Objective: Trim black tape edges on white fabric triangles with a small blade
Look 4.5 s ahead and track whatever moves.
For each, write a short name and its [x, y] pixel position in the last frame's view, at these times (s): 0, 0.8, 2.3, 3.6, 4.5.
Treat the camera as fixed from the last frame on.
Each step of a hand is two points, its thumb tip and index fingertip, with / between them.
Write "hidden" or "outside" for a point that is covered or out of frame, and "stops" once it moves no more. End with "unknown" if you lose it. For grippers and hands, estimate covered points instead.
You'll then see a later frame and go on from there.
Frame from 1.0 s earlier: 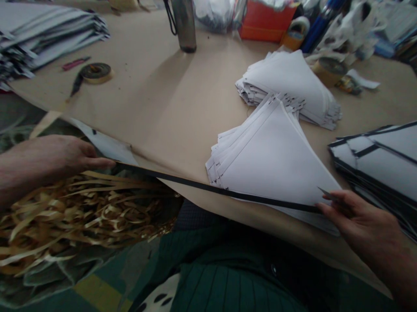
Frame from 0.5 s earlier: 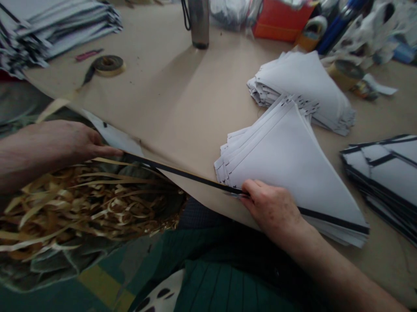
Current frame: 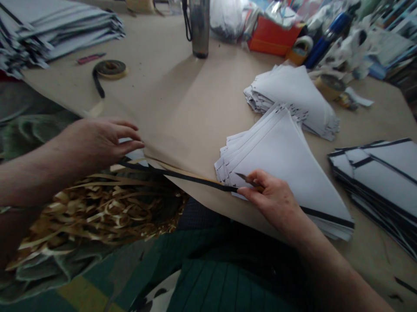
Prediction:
small metal blade: [244, 178] [236, 191] [299, 189] [315, 108] [291, 109]
black tape strip: [179, 175] [196, 160] [260, 166] [265, 154] [263, 155]
white fabric triangle: [290, 166] [290, 166] [290, 166] [283, 184] [275, 177]
left hand: [146, 140]/[142, 143] [222, 189]/[218, 185] [266, 170]/[253, 170] [265, 157]/[257, 159] [260, 157]/[253, 160]
right hand: [241, 188]/[245, 185] [239, 199]/[241, 207] [305, 193]/[296, 185] [300, 119]/[296, 118] [291, 120]/[293, 122]

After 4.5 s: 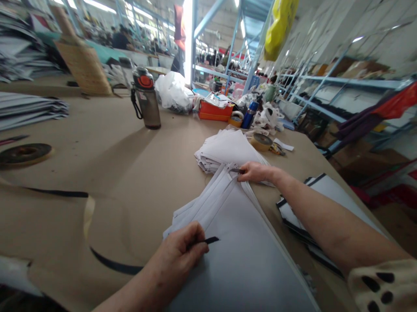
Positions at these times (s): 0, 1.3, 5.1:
small metal blade: [237, 171] [258, 216] [245, 176]
black tape strip: [210, 240] [234, 243] [158, 298]
white fabric triangle: [238, 251] [252, 278] [252, 278]
left hand: [207, 246]/[200, 251] [226, 255]/[216, 267] unknown
right hand: [239, 180]/[241, 181] [247, 237]/[250, 240] [241, 183]/[244, 182]

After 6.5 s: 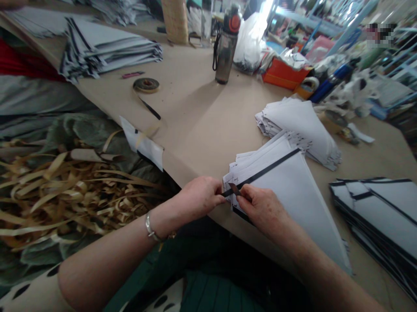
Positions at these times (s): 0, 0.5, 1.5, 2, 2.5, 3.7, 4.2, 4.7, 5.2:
small metal blade: [235, 189] [235, 191] [365, 163] [373, 189] [380, 211] outside [412, 223] [320, 217] [322, 241]
black tape strip: [227, 193] [232, 192] [246, 192] [252, 184] [306, 192] [353, 172] [281, 142] [234, 142] [306, 230]
white fabric triangle: [293, 195] [293, 195] [298, 199] outside outside [406, 213] [416, 222] stops
white fabric triangle: hidden hidden hidden [286, 198] [286, 198] [286, 198] [302, 189] [295, 188] [295, 188]
left hand: [223, 199]/[218, 202] [232, 200]/[228, 208] [244, 190]/[237, 196] [251, 187]/[243, 190] [317, 195]/[305, 200] [353, 182]/[352, 177] [288, 157]/[273, 151] [242, 154]/[231, 153] [299, 237]/[290, 243]
right hand: [238, 195]/[243, 204] [246, 195]/[246, 201] [352, 175]/[348, 172] unknown

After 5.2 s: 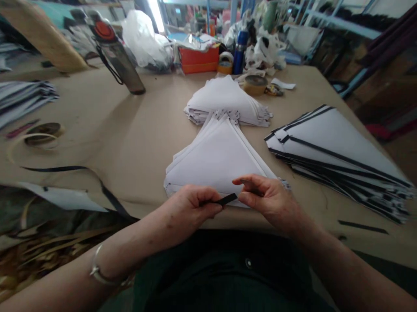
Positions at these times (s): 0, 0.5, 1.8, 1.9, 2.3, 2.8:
small metal blade: [264, 196] [266, 226] [280, 198] [280, 198] [288, 198] [271, 197]
black tape strip: [227, 199] [235, 226] [243, 197] [243, 197] [244, 197] [221, 196]
right hand: [237, 197]/[232, 188] [258, 224]/[260, 229] [280, 203]/[282, 206] [281, 204]/[283, 206] [282, 200]/[280, 200] [265, 200]/[266, 196]

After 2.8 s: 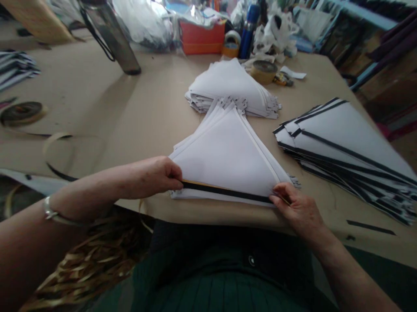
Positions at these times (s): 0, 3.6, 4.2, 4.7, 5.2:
small metal blade: [278, 194] hidden hidden [178, 155] [176, 157]
black tape strip: [225, 192] [128, 156] [170, 175] [168, 173] [144, 178]
left hand: [179, 188]/[174, 194] [75, 129]/[42, 126] [155, 182]/[156, 173] [153, 170]/[152, 173] [131, 184]/[127, 188]
right hand: [271, 197]/[271, 193] [183, 190]/[172, 176] [182, 169]/[176, 167] [177, 160]/[174, 159] [172, 163]/[176, 156]

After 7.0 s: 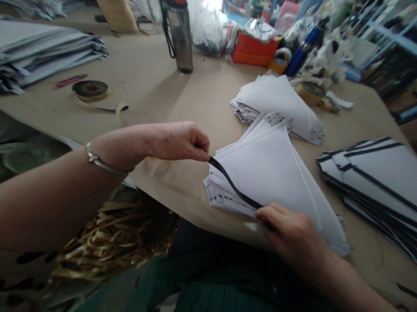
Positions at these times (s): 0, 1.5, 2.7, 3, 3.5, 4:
small metal blade: [255, 227] [275, 219] [213, 175] [212, 176] [255, 169] [296, 187]
black tape strip: [228, 179] [222, 185] [207, 175] [207, 176] [219, 168] [184, 171]
white fabric triangle: [274, 173] [274, 173] [274, 173] [274, 173] [274, 173] [294, 197]
left hand: [209, 161]/[199, 164] [201, 172]/[194, 173] [204, 172]/[198, 169] [203, 172]/[197, 174] [217, 166]/[204, 174] [231, 198]/[217, 204]
right hand: [266, 228]/[255, 225] [276, 218]/[266, 217] [214, 182]/[209, 169] [214, 181]/[209, 174] [256, 176]/[253, 174] [303, 193]/[300, 196]

